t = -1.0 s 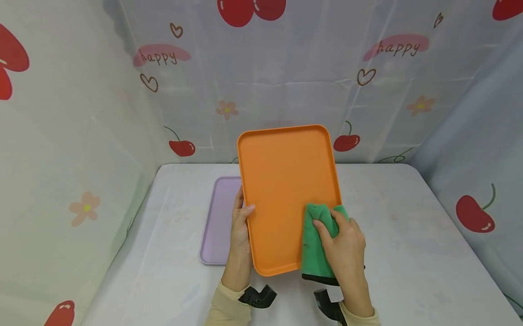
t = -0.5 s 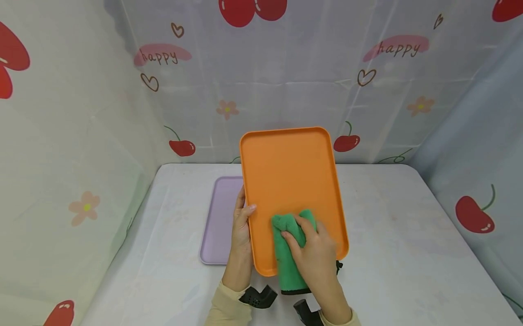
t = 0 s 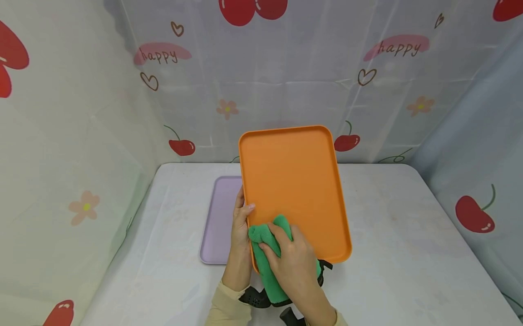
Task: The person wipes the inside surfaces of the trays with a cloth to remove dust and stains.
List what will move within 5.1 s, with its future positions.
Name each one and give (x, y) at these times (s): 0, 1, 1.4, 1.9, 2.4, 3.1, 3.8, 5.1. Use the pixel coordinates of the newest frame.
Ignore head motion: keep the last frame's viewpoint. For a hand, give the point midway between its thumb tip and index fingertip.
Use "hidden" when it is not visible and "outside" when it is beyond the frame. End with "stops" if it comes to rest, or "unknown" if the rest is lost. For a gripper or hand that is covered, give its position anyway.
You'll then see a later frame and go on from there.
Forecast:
green cloth with black trim: (276, 258) (296, 252) (329, 245) (330, 246) (317, 250) (282, 267) (285, 274) (360, 256)
right hand: (265, 236) (289, 229) (325, 221) (329, 221) (314, 226) (270, 244) (268, 258) (354, 232)

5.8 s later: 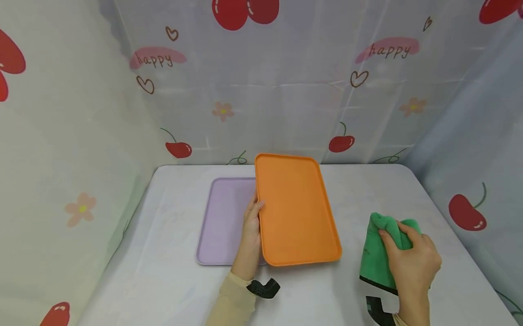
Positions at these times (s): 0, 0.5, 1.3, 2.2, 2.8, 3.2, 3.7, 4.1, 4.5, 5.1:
orange tray: (295, 210) (316, 215) (325, 220) (316, 222) stops
lavender tray: (234, 221) (234, 221) (234, 221) (234, 221) (234, 221) (234, 221) (238, 222) (238, 222) (242, 222) (245, 223)
green cloth with black trim: (387, 253) (379, 252) (372, 260) (360, 262) (353, 261) (352, 264) (349, 265) (348, 265) (347, 264) (344, 264)
left hand: (263, 195) (285, 199) (291, 204) (244, 198) (200, 207) (208, 213) (206, 217) (205, 214) (213, 208) (216, 210)
right hand: (393, 228) (387, 227) (377, 233) (365, 235) (358, 235) (356, 236) (352, 238) (351, 238) (349, 237) (346, 237)

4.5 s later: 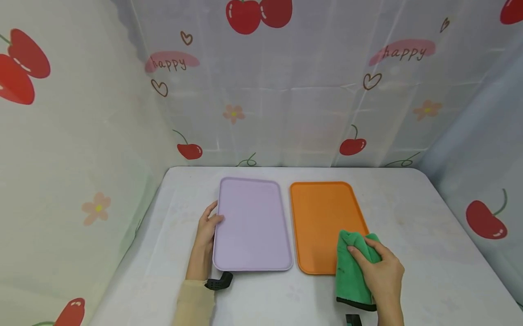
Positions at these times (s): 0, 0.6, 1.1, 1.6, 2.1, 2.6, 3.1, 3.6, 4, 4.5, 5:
lavender tray: (252, 224) (255, 225) (255, 225) (255, 223) (257, 215) (272, 205) (282, 207) (284, 208) (286, 208) (289, 209) (291, 211)
green cloth with black trim: (358, 269) (355, 269) (353, 270) (353, 270) (355, 269) (350, 221) (324, 173) (318, 172) (308, 173) (281, 175) (266, 181)
left hand: (223, 210) (226, 211) (227, 211) (226, 208) (223, 200) (233, 191) (241, 195) (244, 196) (247, 196) (250, 197) (251, 199)
right hand: (360, 242) (357, 242) (355, 242) (356, 243) (357, 240) (353, 194) (325, 149) (319, 146) (309, 148) (279, 151) (260, 159)

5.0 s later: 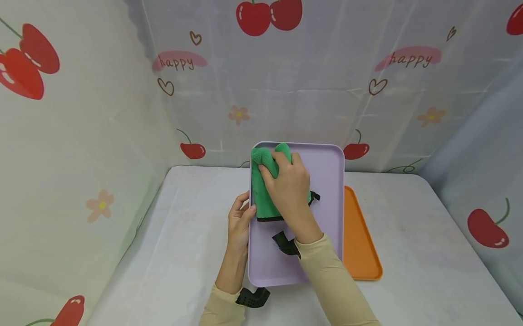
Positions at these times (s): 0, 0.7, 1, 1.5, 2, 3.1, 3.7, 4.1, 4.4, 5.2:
green cloth with black trim: (272, 182) (282, 183) (296, 182) (318, 185) (313, 188) (271, 196) (277, 197) (294, 197) (314, 196) (310, 199)
left hand: (257, 200) (254, 199) (250, 198) (248, 198) (252, 198) (255, 198) (256, 198) (250, 198) (246, 196) (251, 197)
right hand: (266, 160) (277, 161) (293, 160) (321, 160) (318, 164) (265, 174) (272, 175) (290, 174) (315, 171) (316, 175)

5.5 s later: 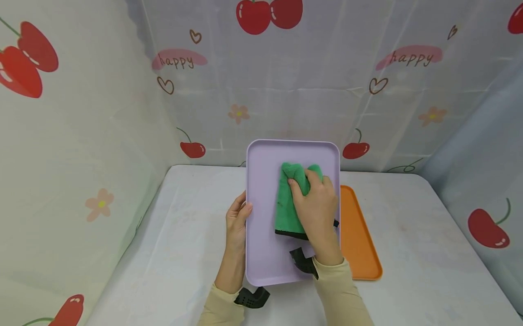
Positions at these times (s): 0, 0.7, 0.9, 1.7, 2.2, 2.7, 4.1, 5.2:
green cloth with black trim: (297, 200) (270, 206) (270, 206) (286, 206) (313, 206) (316, 208) (269, 217) (307, 215)
right hand: (299, 176) (264, 182) (264, 182) (281, 182) (315, 181) (322, 183) (262, 193) (306, 190)

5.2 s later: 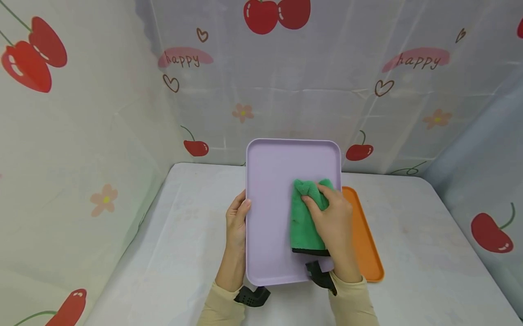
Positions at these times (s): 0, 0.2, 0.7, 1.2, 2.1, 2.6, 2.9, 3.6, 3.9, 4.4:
green cloth with black trim: (311, 216) (322, 218) (320, 219) (309, 219) (271, 230) (273, 231) (282, 230) (318, 226) (319, 227) (312, 227)
right hand: (311, 191) (325, 191) (327, 192) (313, 194) (267, 206) (270, 205) (279, 205) (326, 199) (327, 200) (317, 203)

